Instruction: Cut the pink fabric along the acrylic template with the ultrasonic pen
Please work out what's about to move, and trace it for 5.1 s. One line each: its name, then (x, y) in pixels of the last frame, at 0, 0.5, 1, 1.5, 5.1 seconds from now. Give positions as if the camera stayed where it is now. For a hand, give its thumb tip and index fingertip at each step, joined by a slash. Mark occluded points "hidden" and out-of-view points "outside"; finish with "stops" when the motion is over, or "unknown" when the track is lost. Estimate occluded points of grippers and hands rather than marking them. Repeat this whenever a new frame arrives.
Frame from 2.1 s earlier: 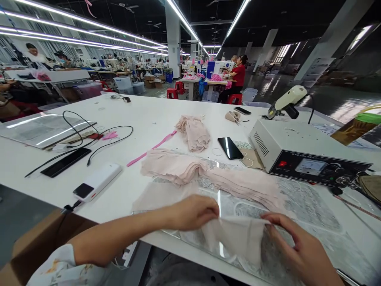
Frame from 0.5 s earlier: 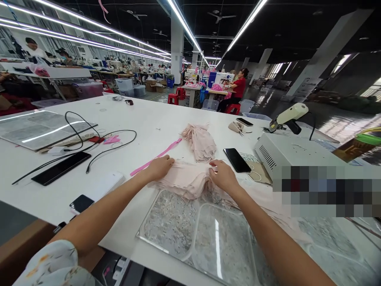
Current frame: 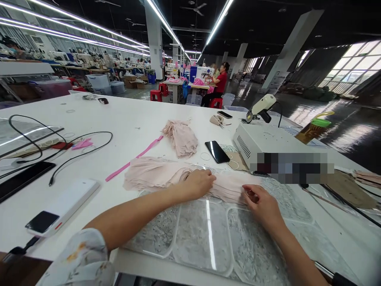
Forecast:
pale pink fabric piece: (229, 186) (235, 186) (216, 239) (231, 244) (229, 241)
left hand: (211, 186)/(211, 185) (225, 180)/(227, 182) (191, 222)/(196, 224) (225, 250)/(234, 248) (258, 264)/(268, 270)
right hand: (241, 190)/(244, 187) (240, 191)/(242, 181) (268, 254)/(245, 237) (287, 260)/(272, 245) unknown

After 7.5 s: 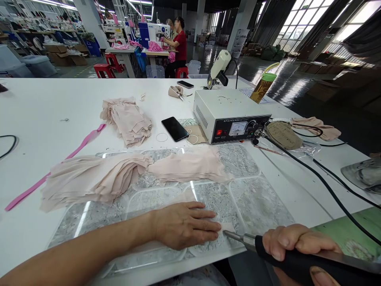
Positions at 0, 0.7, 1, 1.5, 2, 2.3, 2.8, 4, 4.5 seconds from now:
black ultrasonic pen with metal tip: (305, 260) (322, 263) (340, 251) (335, 243) (327, 242) (332, 241) (325, 242) (302, 250) (294, 247)
left hand: (206, 243)/(216, 239) (202, 232)/(211, 231) (203, 224)/(211, 227) (207, 225)/(208, 228) (205, 217)/(206, 228) (204, 215)/(208, 227) (203, 215)/(209, 230) (203, 216)/(206, 231) (206, 215)/(208, 233)
right hand: (322, 269)/(306, 254) (325, 254)/(317, 245) (327, 241)/(314, 226) (329, 240)/(312, 221) (327, 241)/(310, 220) (329, 241)/(310, 217) (331, 246)/(312, 226) (311, 251)/(296, 234) (300, 249)/(286, 235)

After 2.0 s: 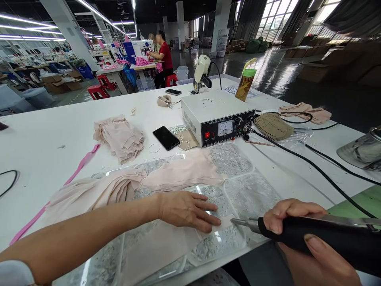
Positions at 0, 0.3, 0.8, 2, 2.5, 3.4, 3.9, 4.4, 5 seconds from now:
pale pink fabric piece: (170, 240) (170, 240) (170, 240) (170, 240) (170, 240) (170, 240) (170, 240) (169, 245) (187, 238)
black ultrasonic pen with metal tip: (311, 236) (315, 234) (309, 237) (286, 249) (277, 246) (265, 252) (258, 257) (289, 255) (310, 280)
left hand: (201, 225)/(204, 236) (200, 222)/(206, 234) (199, 223)/(206, 237) (200, 223)/(204, 239) (201, 222)/(205, 241) (200, 225)/(205, 243) (200, 223)/(205, 244) (199, 225)/(209, 228) (184, 254)/(195, 239)
right hand: (311, 235)/(295, 215) (312, 235)/(293, 212) (314, 240)/(297, 221) (293, 248)/(280, 232) (282, 249)/(270, 234) (272, 253)/(261, 241) (265, 258)/(253, 245) (311, 256)/(296, 244) outside/(304, 259)

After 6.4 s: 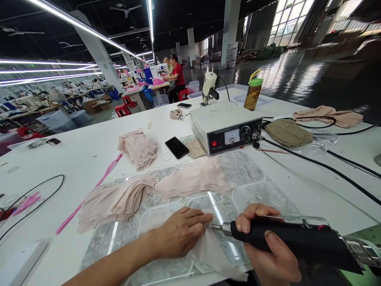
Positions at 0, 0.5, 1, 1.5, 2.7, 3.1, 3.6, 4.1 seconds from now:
black ultrasonic pen with metal tip: (286, 239) (272, 232) (264, 227) (257, 222) (247, 215) (247, 212) (265, 223) (290, 235)
left hand: (200, 235)/(200, 238) (201, 235)/(200, 236) (201, 239)/(202, 234) (200, 235)/(200, 234) (200, 236)/(200, 234) (201, 237)/(200, 235) (202, 236)/(199, 235) (202, 231)/(215, 223)

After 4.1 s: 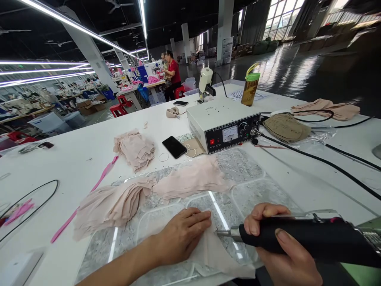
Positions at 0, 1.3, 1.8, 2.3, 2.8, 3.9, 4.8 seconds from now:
pale pink fabric piece: (195, 246) (195, 246) (195, 246) (195, 246) (195, 246) (195, 246) (190, 235)
black ultrasonic pen with metal tip: (295, 238) (298, 241) (281, 230) (271, 225) (282, 232) (281, 236) (294, 249)
left hand: (202, 234)/(215, 224) (208, 236)/(217, 229) (208, 239)/(217, 229) (207, 238)/(216, 229) (208, 238)/(213, 229) (206, 238)/(215, 230) (203, 240)/(214, 232)
right hand: (282, 227)/(269, 220) (283, 229)/(270, 222) (273, 222)/(268, 216) (265, 218)/(262, 213) (274, 222)/(269, 216) (269, 225)/(266, 227) (285, 240)/(276, 232)

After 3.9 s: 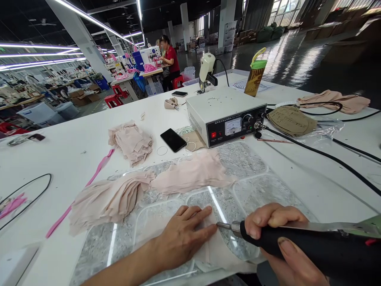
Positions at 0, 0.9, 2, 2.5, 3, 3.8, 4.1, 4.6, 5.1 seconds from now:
pale pink fabric piece: (194, 238) (190, 233) (186, 228) stops
black ultrasonic pen with metal tip: (296, 242) (309, 255) (294, 248) (303, 253) (316, 279) outside (317, 276) (311, 256) (299, 245)
left hand: (206, 235)/(216, 227) (203, 237)/(215, 230) (205, 245)/(214, 237) (202, 242)/(211, 235) (215, 263)/(222, 248) (218, 267)/(223, 249) stops
right hand: (282, 230)/(277, 230) (298, 245)/(287, 235) (282, 238)/(274, 227) (296, 244)/(286, 234) (329, 285)/(307, 262) outside/(315, 269) unknown

